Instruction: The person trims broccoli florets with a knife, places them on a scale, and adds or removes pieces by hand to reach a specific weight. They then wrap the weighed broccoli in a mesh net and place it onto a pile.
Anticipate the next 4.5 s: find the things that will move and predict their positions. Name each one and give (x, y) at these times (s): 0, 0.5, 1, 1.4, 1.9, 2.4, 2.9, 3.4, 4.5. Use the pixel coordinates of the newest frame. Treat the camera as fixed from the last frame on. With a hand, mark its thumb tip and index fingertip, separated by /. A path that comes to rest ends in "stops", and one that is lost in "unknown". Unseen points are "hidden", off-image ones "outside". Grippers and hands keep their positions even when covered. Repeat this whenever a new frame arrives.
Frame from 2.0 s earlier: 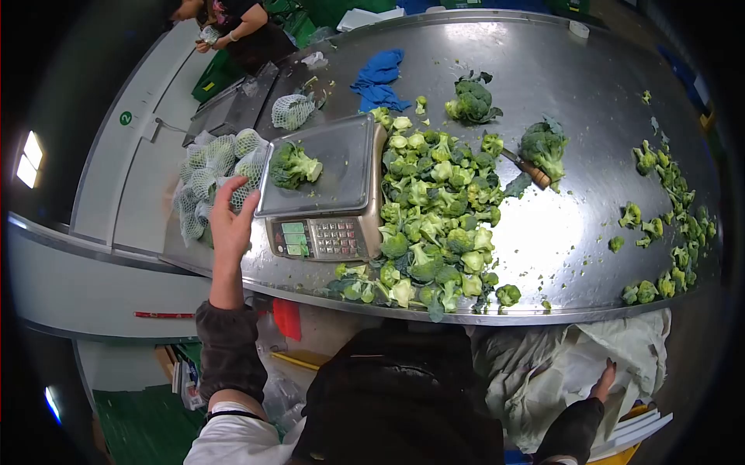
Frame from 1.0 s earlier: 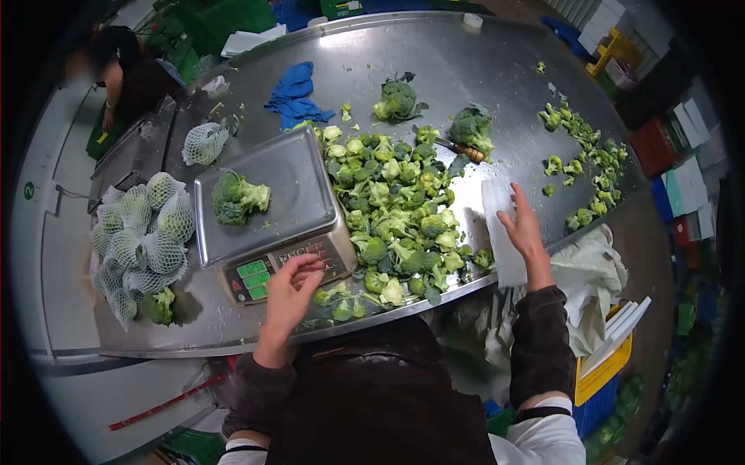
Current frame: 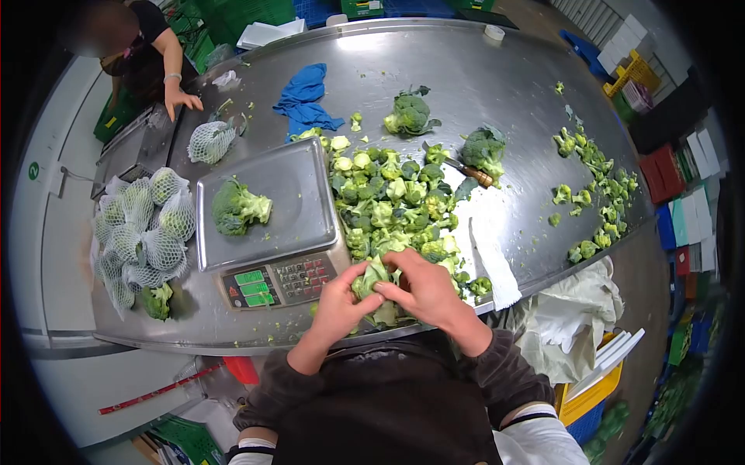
long-stemmed broccoli floret: (372, 279) (340, 311) (345, 287) (364, 287) (368, 283) (371, 287) (359, 291) (357, 291) (331, 227)
wooden-handled knife: (467, 171) (467, 171) (466, 170) (461, 179) (466, 194) (383, 270) (415, 237) (399, 245) (396, 236)
left hand: (381, 293)/(376, 267) (343, 310)/(358, 314) (341, 283)/(355, 276) (367, 288)/(377, 279) (371, 284)/(383, 275) (380, 282)/(385, 276) (361, 289)/(372, 287) (357, 293)/(369, 290) (226, 210)/(207, 180)
right hand: (386, 283)/(392, 261) (439, 252)/(447, 249) (485, 188)/(479, 176) (465, 187)/(471, 177) (467, 211)/(474, 196) (396, 280)/(408, 267) (422, 250)/(433, 246) (405, 259)/(418, 255) (326, 231)/(324, 210)

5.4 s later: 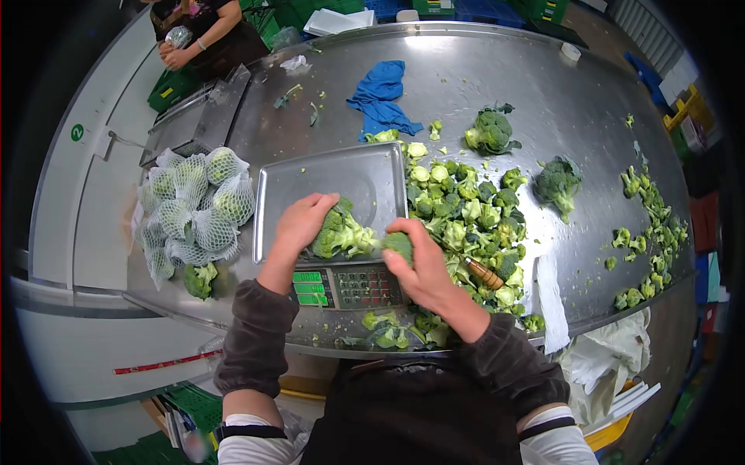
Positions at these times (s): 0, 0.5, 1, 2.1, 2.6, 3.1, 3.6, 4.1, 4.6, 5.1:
white foam mesh net: (552, 302) (552, 302) (552, 302) (552, 302) (552, 302) (552, 302) (555, 303) (498, 274) (445, 334) (415, 349)
long-stemmed broccoli floret: (396, 246) (371, 224) (374, 214) (352, 208) hidden hidden hidden hidden hidden hidden
left hand: (333, 197)/(328, 203) (331, 198)/(334, 202) (324, 196)/(331, 205) (337, 205)/(338, 201) (335, 212)/(337, 203) (323, 206)/(330, 207) (316, 209)/(315, 199) (475, 269)/(477, 251) (450, 288)/(460, 289) (434, 297)/(435, 290)
right hand: (387, 253)/(394, 230) (364, 226)/(372, 209) (363, 215)/(369, 201) (352, 210)/(358, 188) (345, 189)/(334, 185) (317, 179)/(324, 199) (531, 283)/(555, 262) (506, 279)/(493, 266) (478, 253)/(476, 244) (442, 271)/(445, 255)

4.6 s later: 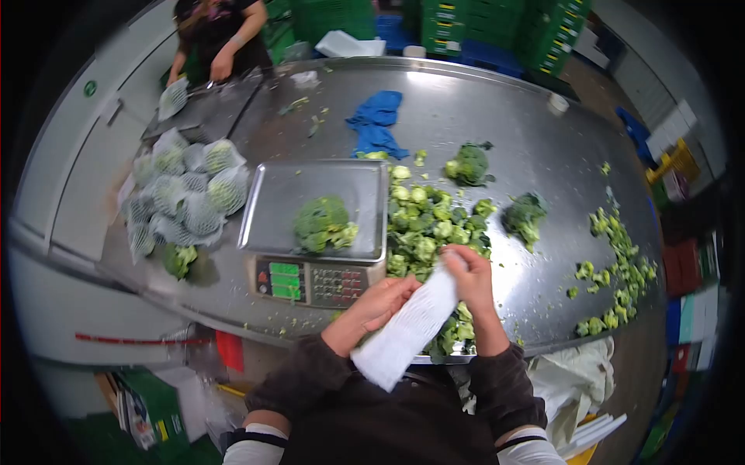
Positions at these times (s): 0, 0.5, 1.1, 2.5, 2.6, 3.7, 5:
trimmed broccoli head: (324, 226) (324, 226) (324, 226) (333, 308) (343, 315) (219, 153) hidden
white foam mesh net: (410, 325) (379, 341) (416, 318) (332, 299) (338, 299) (219, 153) hidden
large dark broccoli head: (524, 219) (524, 219) (524, 219) (524, 219) (524, 219) (525, 211) (329, 212)
left hand: (417, 286)/(427, 289) (402, 295)/(403, 290) (394, 292)/(394, 279) (294, 258)/(328, 262) (293, 263)/(322, 260) (191, 152)/(200, 149) (247, 222)/(246, 210)
right hand: (444, 258)/(444, 251) (411, 272)/(416, 259) (407, 272)/(407, 260) (375, 259)/(350, 272) (391, 255)/(365, 262) (519, 221)/(552, 216) (463, 163)/(491, 152)

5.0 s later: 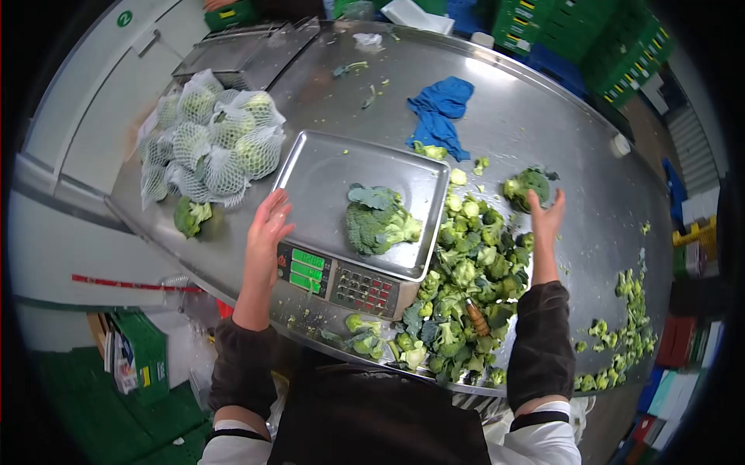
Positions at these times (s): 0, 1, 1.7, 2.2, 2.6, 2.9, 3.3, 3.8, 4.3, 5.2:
large dark broccoli head: (380, 220) (246, 239) (404, 283) (557, 321) (556, 334) stops
leafy broccoli head: (527, 188) (376, 199) (384, 199) (384, 199) (383, 204) (382, 203) stops
medium broccoli floret: hidden hidden hidden hidden (447, 339) (445, 342) (450, 330) (415, 319) (430, 318) (375, 340)
small light-green broccoli floret: hidden hidden hidden hidden hidden hidden hidden hidden (526, 327) (418, 267)
left hand: (278, 214)/(278, 192) (224, 249)/(217, 212) (415, 306)/(404, 246) (414, 213)/(417, 160) (393, 200)/(387, 172) (379, 198)/(371, 168) (436, 342)/(444, 327) (435, 340)/(439, 322) (453, 343)/(451, 319) (391, 347)/(389, 328)
right hand: (528, 191)/(557, 188) (391, 217)/(380, 164) (391, 335)/(437, 265) (552, 332)/(573, 331) (548, 344)/(573, 346) (452, 358)/(468, 340) (487, 351)/(477, 331) (484, 350)/(488, 338) (538, 338)/(532, 314) (448, 299)/(468, 277)

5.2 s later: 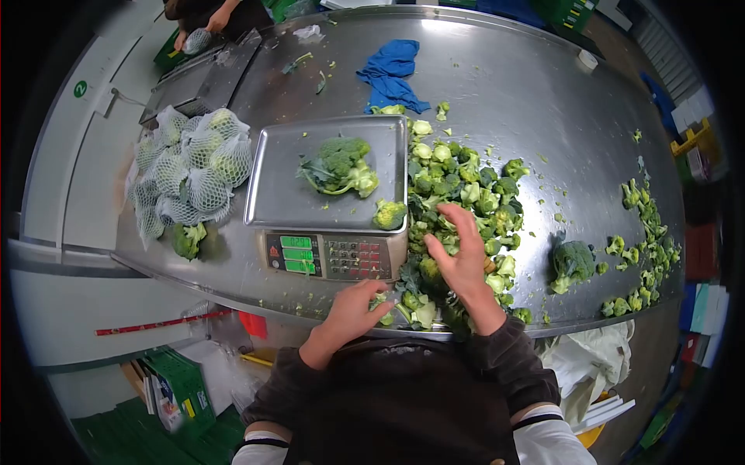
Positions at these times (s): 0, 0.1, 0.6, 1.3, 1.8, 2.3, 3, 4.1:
leafy broccoli head: (340, 167) (340, 167) (340, 167) (340, 167) (344, 163) (347, 167) (319, 189) (287, 213)
small light-green broccoli floret: (389, 214) (389, 214) (386, 215) (373, 253) (365, 190) (359, 188) (348, 232) (329, 234)
left hand: (391, 306)/(385, 287) (389, 309)/(385, 291) (384, 309)/(381, 290) (354, 252)/(353, 225) (336, 145)/(322, 124) (337, 161)/(340, 136) (298, 205)/(303, 164) (255, 211)/(272, 172)
right hand: (430, 239)/(442, 210) (428, 240)/(438, 210) (397, 243)/(399, 208) (378, 276)/(383, 238) (365, 213)/(379, 183) (360, 203)/(373, 179) (361, 238)/(360, 218) (341, 257)/(344, 218)

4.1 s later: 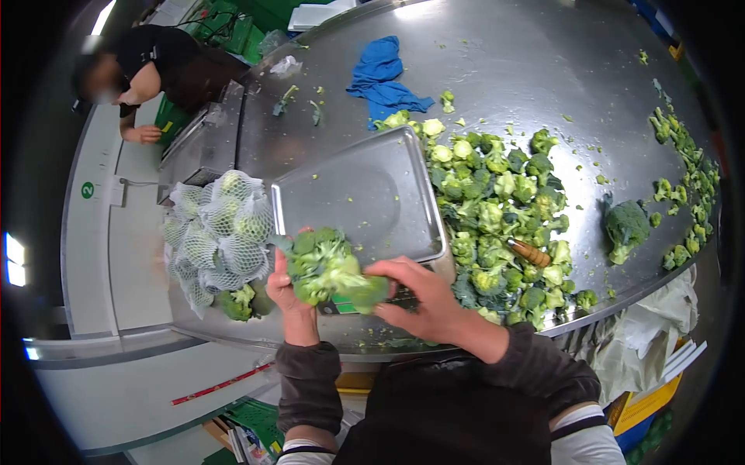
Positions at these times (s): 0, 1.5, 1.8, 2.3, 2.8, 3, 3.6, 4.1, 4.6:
leafy broccoli head: (320, 265) (337, 252) (335, 251) (330, 280) (330, 243) (347, 240) (356, 225) (363, 220) (362, 212)
small light-green broccoli floret: (363, 288) (363, 256) (350, 260) (392, 255) (389, 224) (399, 225) (383, 250) (386, 239) (382, 236)
left hand: (285, 279)/(290, 234) (330, 250)/(325, 236) (325, 253)/(324, 236) (304, 303)/(309, 259) (298, 273)/(288, 256) (316, 254)/(312, 238) (355, 243)/(358, 216) (364, 226)/(360, 201) (359, 227)/(361, 198)
right hand: (381, 310)/(372, 270) (370, 269)/(365, 242) (357, 277)/(352, 245) (406, 263)/(395, 247) (409, 231)/(394, 215) (416, 229)/(407, 214) (392, 273)/(388, 244) (384, 264)/(385, 225) (376, 241)/(384, 220)

